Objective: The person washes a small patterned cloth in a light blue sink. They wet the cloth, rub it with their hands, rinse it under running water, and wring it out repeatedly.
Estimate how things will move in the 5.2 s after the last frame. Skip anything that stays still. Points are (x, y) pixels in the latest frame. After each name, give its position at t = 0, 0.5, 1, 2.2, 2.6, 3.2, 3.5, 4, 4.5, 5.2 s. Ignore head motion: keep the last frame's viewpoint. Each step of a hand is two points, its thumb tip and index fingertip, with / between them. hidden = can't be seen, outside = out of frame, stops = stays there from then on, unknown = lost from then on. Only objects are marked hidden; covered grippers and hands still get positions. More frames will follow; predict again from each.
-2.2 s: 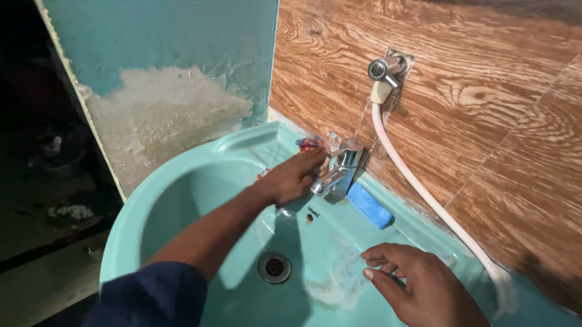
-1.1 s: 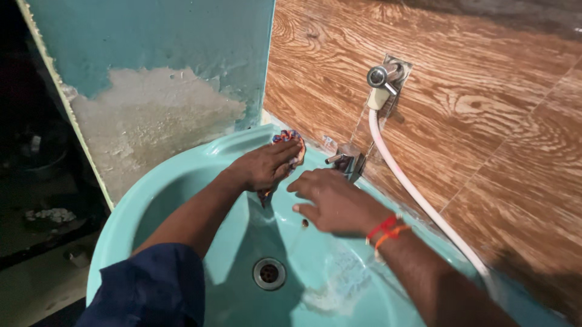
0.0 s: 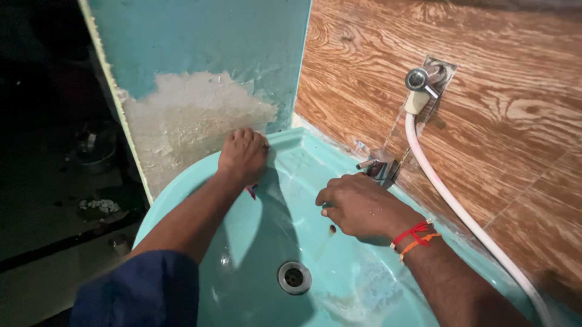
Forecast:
small multicolored patterned cloth: (253, 186) (285, 153) (265, 157) (288, 162) (275, 154) (269, 175) (246, 181) (229, 163) (240, 180) (234, 192)
left hand: (265, 149)/(259, 141) (295, 125)/(285, 124) (274, 127)/(263, 125) (296, 167)/(295, 146) (284, 176)/(273, 146) (283, 137)/(286, 130) (259, 139)/(260, 135) (230, 198)/(226, 155) (243, 162)/(238, 152) (238, 160)/(236, 141)

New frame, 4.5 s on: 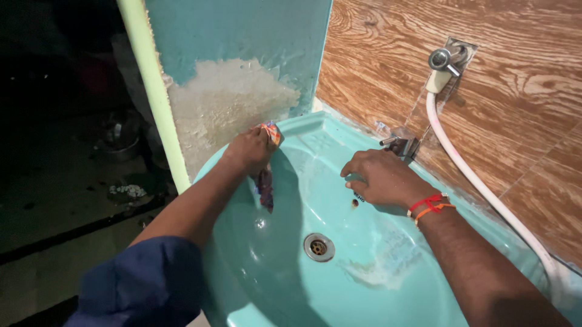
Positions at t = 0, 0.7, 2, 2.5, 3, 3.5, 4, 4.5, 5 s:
small multicolored patterned cloth: (266, 163) (260, 175) (233, 195) (225, 135) (232, 177) (270, 146) (228, 227) (234, 159) (217, 218)
left hand: (269, 146)/(264, 137) (265, 145)/(262, 127) (234, 178)/(248, 150) (226, 127)/(228, 118) (231, 180)/(229, 171) (261, 154)/(261, 129) (211, 248)/(227, 224) (241, 187)/(238, 177) (205, 243)/(213, 219)

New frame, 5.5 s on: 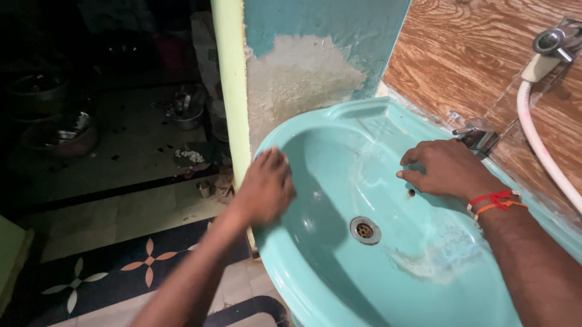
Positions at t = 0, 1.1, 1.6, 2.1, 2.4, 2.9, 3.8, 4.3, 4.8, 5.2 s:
small multicolored patterned cloth: (282, 163) (288, 208) (323, 270) outside outside outside (244, 185) outside outside outside
left hand: (291, 187)/(285, 169) (284, 206)/(276, 179) (307, 275)/(320, 251) outside/(315, 271) outside outside/(327, 307) (185, 285)/(191, 269) (212, 282)/(219, 267) (382, 255)/(375, 230) (373, 277)/(365, 243)
right hand: (402, 177)/(407, 167) (403, 179)/(406, 166) (404, 178)/(408, 165) outside/(343, 318) outside outside (229, 215)/(257, 168) outside/(284, 310) outside outside

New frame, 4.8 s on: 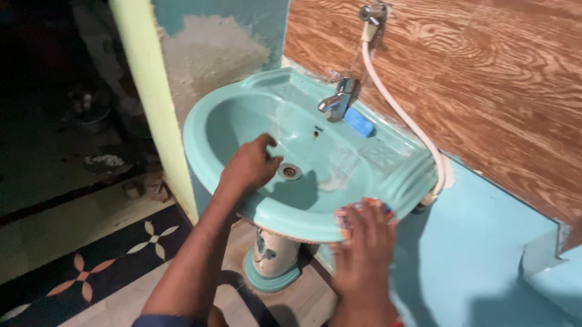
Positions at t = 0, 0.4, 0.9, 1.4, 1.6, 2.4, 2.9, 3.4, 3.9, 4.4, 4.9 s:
small multicolored patterned cloth: (364, 216) (297, 230) (344, 209) (376, 198) (356, 219) (382, 203) (419, 163) (380, 175) (332, 216) (336, 163) (330, 161)
left hand: (277, 156)/(272, 144) (278, 177)/(271, 160) (278, 169)/(269, 159) (280, 171)/(269, 162) (281, 172)/(269, 163) (280, 175)/(268, 166) (284, 177)/(272, 166) (284, 176)/(275, 167) (256, 140)/(260, 128) (256, 149)/(254, 140) (266, 152)/(260, 151)
right hand: (328, 240)/(342, 208) (287, 242)/(295, 211) (318, 226)/(328, 200) (357, 222)/(382, 190) (338, 251)/(362, 210) (359, 224)/(392, 199) (403, 176)/(418, 159) (366, 200)/(377, 174) (261, 213)/(285, 210) (333, 181)/(333, 170) (333, 160)/(334, 159)

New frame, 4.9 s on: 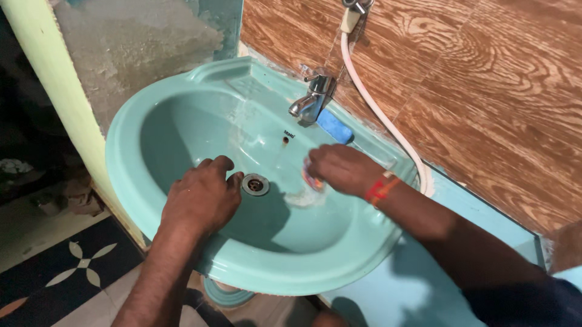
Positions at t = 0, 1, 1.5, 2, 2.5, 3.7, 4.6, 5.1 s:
small multicolored patterned cloth: (314, 176) (304, 153) (301, 164) (311, 176) (324, 150) (339, 167) (324, 193) (335, 181)
left hand: (237, 174)/(228, 170) (299, 164)/(298, 158) (287, 169)/(287, 157) (319, 184)/(299, 176) (320, 152)/(319, 141) (319, 172)/(342, 160) (320, 188)/(323, 186) (329, 176)/(337, 170)
right hand: (317, 176)/(317, 174) (300, 136)/(302, 129) (336, 92)/(342, 96) (359, 83)/(363, 89) (361, 82)/(366, 89) (361, 84)/(364, 89) (357, 90)/(361, 96) (351, 95)/(355, 101)

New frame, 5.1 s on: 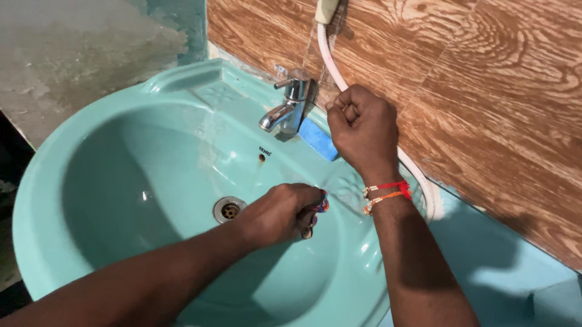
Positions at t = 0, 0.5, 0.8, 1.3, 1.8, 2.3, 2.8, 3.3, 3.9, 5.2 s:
small multicolored patterned cloth: (316, 211) (284, 185) (307, 215) (310, 193) (319, 188) (299, 181) (279, 175) (273, 197) (261, 222) hidden
left hand: (308, 205)/(319, 197) (283, 187)/(284, 183) (299, 227)/(303, 222) (303, 207)/(302, 202) (306, 216)/(309, 200) (261, 206)/(263, 205) (275, 173)/(275, 161) (205, 174)/(207, 178) (202, 171)/(200, 177) (207, 186)/(207, 178)
right hand: (332, 104)/(337, 111) (322, 115)/(327, 123) (320, 122)/(324, 126) (314, 125)/(322, 129) (310, 130)/(318, 130) (312, 137)/(318, 138) (279, 185)/(283, 150) (277, 194)/(275, 191) (261, 217)/(261, 215) (266, 192)/(266, 193)

